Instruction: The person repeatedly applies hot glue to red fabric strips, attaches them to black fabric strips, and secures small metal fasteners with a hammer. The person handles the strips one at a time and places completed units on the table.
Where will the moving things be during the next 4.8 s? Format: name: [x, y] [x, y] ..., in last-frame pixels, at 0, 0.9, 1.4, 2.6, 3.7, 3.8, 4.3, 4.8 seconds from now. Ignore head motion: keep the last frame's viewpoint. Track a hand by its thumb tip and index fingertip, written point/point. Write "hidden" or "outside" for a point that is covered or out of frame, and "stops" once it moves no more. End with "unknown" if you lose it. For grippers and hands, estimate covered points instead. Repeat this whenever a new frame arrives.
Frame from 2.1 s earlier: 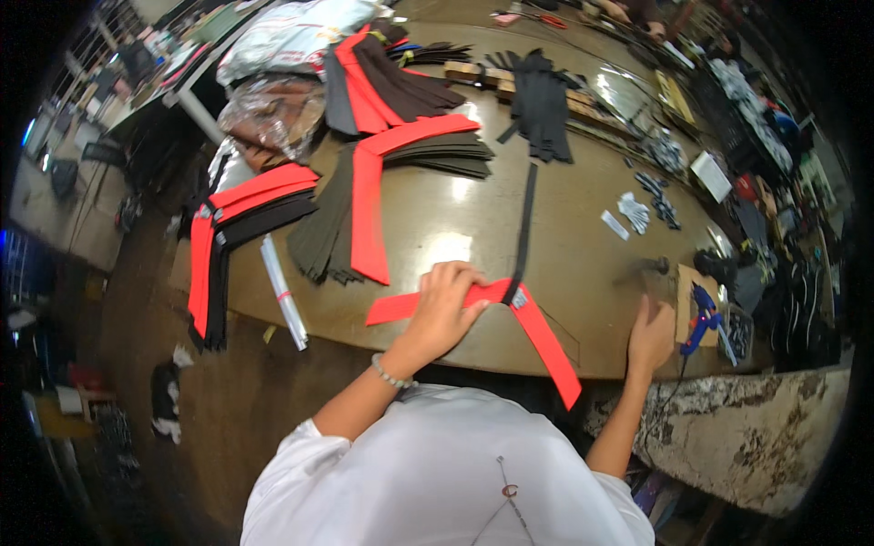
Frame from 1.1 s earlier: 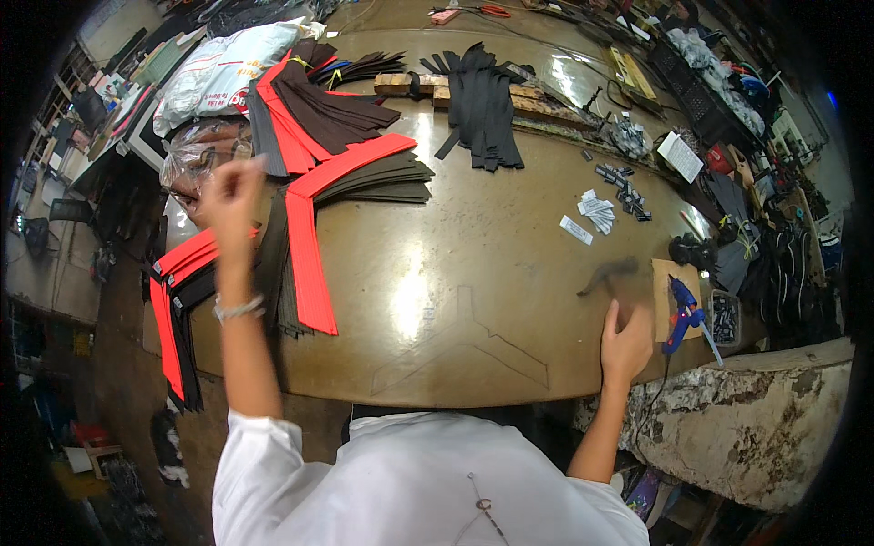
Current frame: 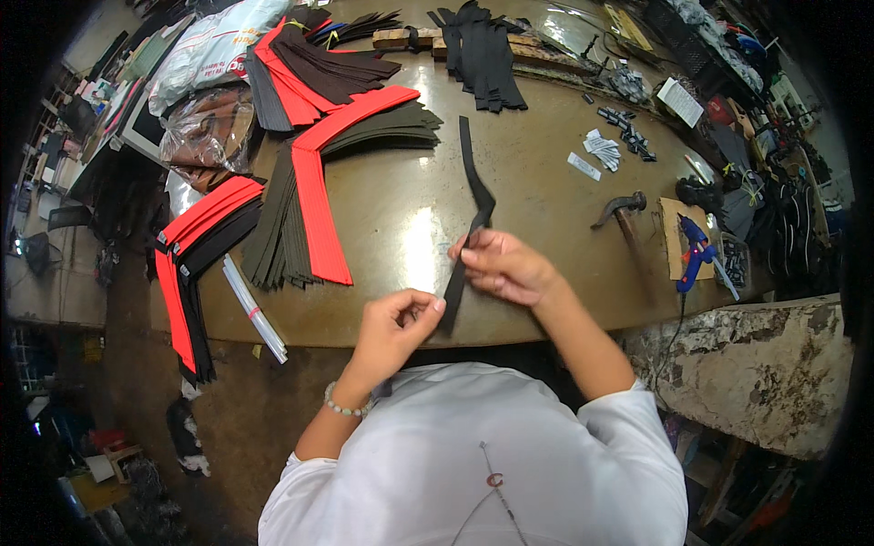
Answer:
blue hot glue gun: [698, 250] [698, 250] [694, 222] [705, 241] [522, 216] [644, 174] [696, 238] [696, 238]
long black fabric strip: [479, 218] [453, 222] stops
left hand: [442, 305]/[440, 307] [455, 346]/[452, 320] [458, 348]/[457, 323] stops
right hand: [465, 249]/[453, 247] [571, 217]/[589, 197] [705, 233]/[717, 225] [691, 229]/[708, 233] [539, 229]/[547, 196] [633, 199]/[649, 186] [584, 216]/[583, 227] [323, 154]/[313, 140]

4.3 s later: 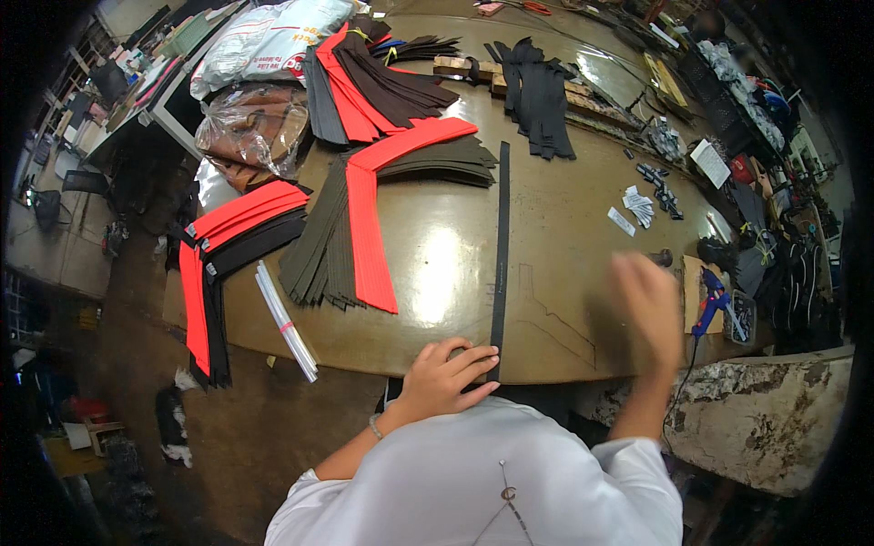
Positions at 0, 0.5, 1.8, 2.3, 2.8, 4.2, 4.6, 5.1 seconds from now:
long black fabric strip: [503, 259] [498, 268] [510, 260] [522, 270] stops
red V-shaped fabric strip: [361, 164] [362, 160] [498, 275] stops
left hand: [490, 383]/[492, 361] [493, 382]/[492, 357] [487, 382]/[489, 359] [492, 374]/[490, 352] [481, 301]/[488, 283] [471, 290]/[473, 273] stops
right hand: [620, 271]/[616, 280] [374, 174]/[365, 158] [506, 283]/[509, 272] [503, 289]/[498, 272] [709, 291]/[722, 305] [716, 291]/[714, 307] [681, 222]/[684, 223] [672, 201]/[672, 196]

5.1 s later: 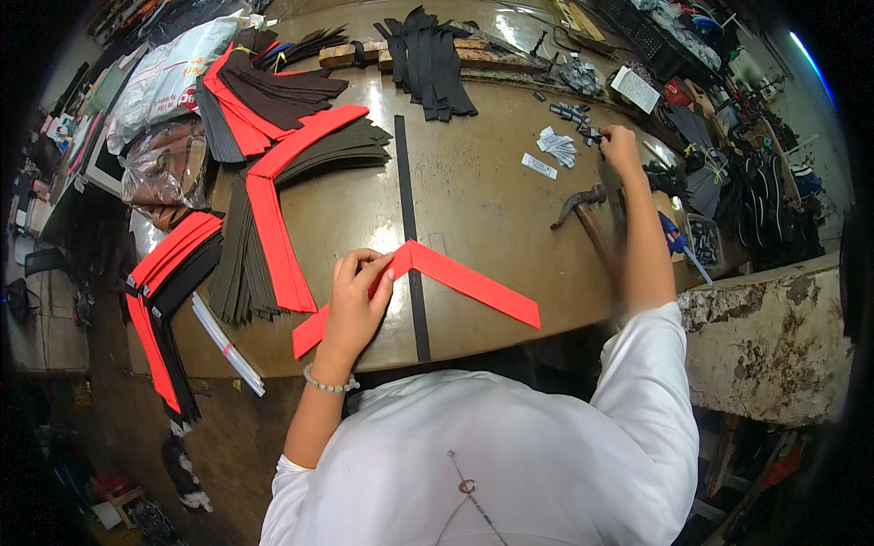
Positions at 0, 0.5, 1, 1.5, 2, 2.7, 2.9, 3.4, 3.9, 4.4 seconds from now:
long black fabric strip: [410, 232] [410, 232] [410, 232] [410, 232] [415, 268] [418, 269] [414, 264] [417, 268] [418, 272] [413, 276]
red V-shaped fabric strip: [411, 254] [417, 270] [417, 268] [422, 278] stops
small black tag: hidden [596, 129] [569, 161] [434, 291] [430, 286] stops
left hand: [391, 274]/[389, 256] [398, 291]/[396, 273] [398, 292]/[395, 273] [403, 303]/[400, 285] [429, 357]/[433, 316] [421, 292]/[408, 289] [424, 289]/[408, 288] [424, 293]/[421, 268] [422, 294]/[420, 265] [402, 305]/[396, 282]
right hand: [602, 136]/[602, 131] [599, 128]/[600, 125] [574, 165]/[575, 160] [437, 289]/[436, 277] [432, 279]/[437, 271] [436, 288]/[437, 269] [420, 271]/[422, 254] [416, 246]/[428, 233] [459, 301]/[435, 288] [577, 239]/[585, 234]

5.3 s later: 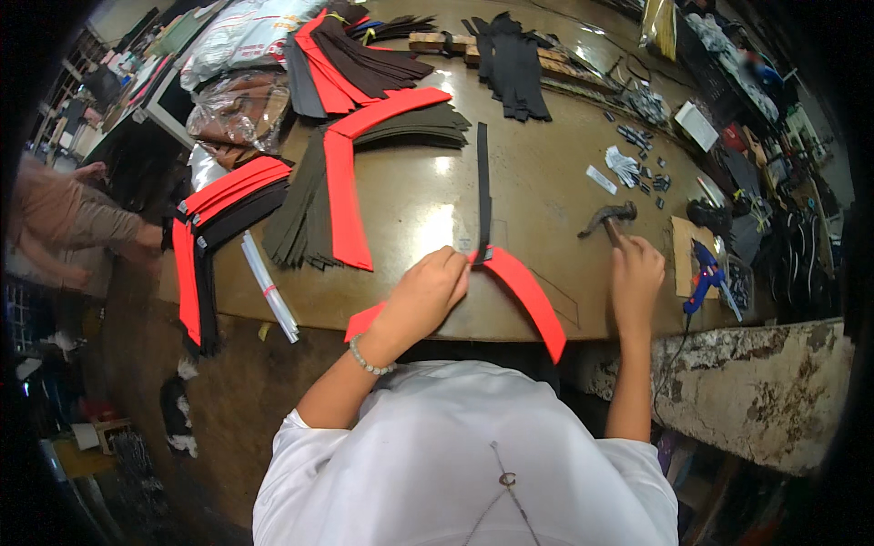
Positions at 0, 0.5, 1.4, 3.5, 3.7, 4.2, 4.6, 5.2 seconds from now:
blue hot glue gun: [707, 273] [707, 273] [707, 273] [543, 260] [542, 267] [694, 237] [710, 269] [710, 269]
long black fabric strip: [485, 238] [520, 209] [482, 263] [485, 278] [485, 279] [488, 271] [489, 264] [493, 257]
red V-shaped fabric strip: [482, 255] [506, 235] [478, 262] [488, 252] [487, 252] [489, 244] [492, 240] [496, 233]
small stack of white labels: [601, 179] [601, 179] [601, 179] [601, 179] [601, 179] [601, 179] [601, 179] [572, 187]
left hand: [473, 275]/[467, 265] [505, 270]/[498, 244] [469, 256]/[463, 249] [458, 287]/[471, 263] [458, 288]/[472, 262] [474, 288]/[474, 254] [477, 303]/[475, 251] [491, 286]/[486, 237]
right hand: [615, 247]/[623, 238] [495, 231]/[491, 235] [488, 257]/[478, 232] [535, 278]/[555, 249] [534, 285]/[552, 256] [684, 241]/[682, 247] [659, 221]/[658, 222] [573, 211]/[575, 202]

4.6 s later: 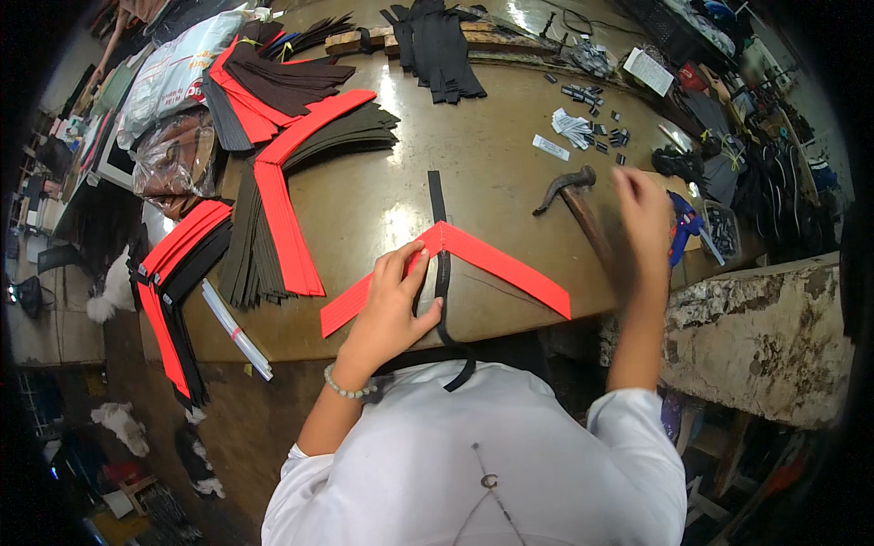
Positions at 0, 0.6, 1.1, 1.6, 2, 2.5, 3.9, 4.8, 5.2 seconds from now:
white printed label: hidden hidden hidden [475, 316] [479, 280] [460, 273] [447, 277] [445, 277] [440, 233]
small stack of white labels: [550, 147] [517, 164] [443, 274] [417, 280] [273, 290] [415, 305] [402, 292] [399, 291] [410, 242]
left hand: [439, 305]/[426, 252] [446, 288]/[430, 238] [449, 283]/[445, 280] [434, 276]/[422, 251] [300, 272]/[290, 247] [447, 294]/[450, 273] [439, 285]/[437, 274] [434, 280]/[432, 275] [431, 239]/[419, 240]
right hand: [622, 180]/[622, 181] [522, 189]/[523, 179] [456, 279]/[452, 273] [476, 332]/[470, 324] [495, 296]/[497, 290] [462, 297]/[453, 286] [460, 272]/[447, 266] [452, 274]/[447, 271] [444, 230]/[453, 230]

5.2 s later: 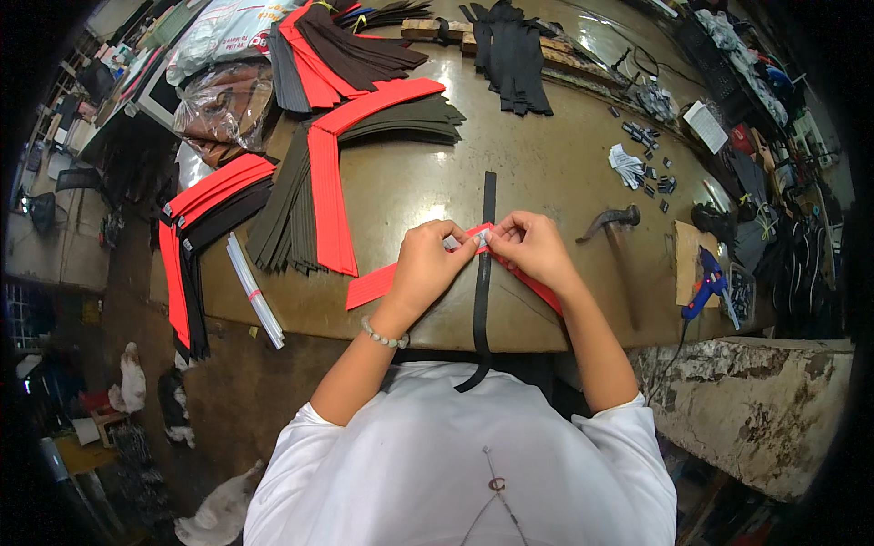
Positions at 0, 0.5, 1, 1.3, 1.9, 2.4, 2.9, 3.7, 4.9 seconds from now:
claw hammer: [617, 247] [617, 247] [617, 247] [617, 247] [617, 247] [617, 247] [617, 247] [529, 233] [634, 248]
long black fabric strip: [485, 262] [485, 262] [505, 248] [507, 239] [505, 233] [492, 201] [491, 207] [489, 214] hidden
red V-shaped fabric strip: [486, 236] [487, 235] [490, 235] [488, 237] [494, 237] [491, 233] [489, 236] [486, 239] [173, 213]
left hand: [473, 243]/[461, 241] [476, 244]/[467, 237] [480, 242]/[475, 236] [477, 243]/[472, 236] [491, 246]/[476, 231] [490, 247]/[490, 222] [473, 240]/[475, 224] [455, 262]/[445, 241] [160, 249]/[156, 249]
right hand: [487, 237]/[494, 238] [499, 257]/[521, 250] [503, 239]/[495, 224] [496, 225]/[495, 217] [495, 222]/[495, 210] [526, 221]/[520, 192] [505, 264]/[489, 234] [519, 255]/[531, 253] [630, 256]/[646, 258]

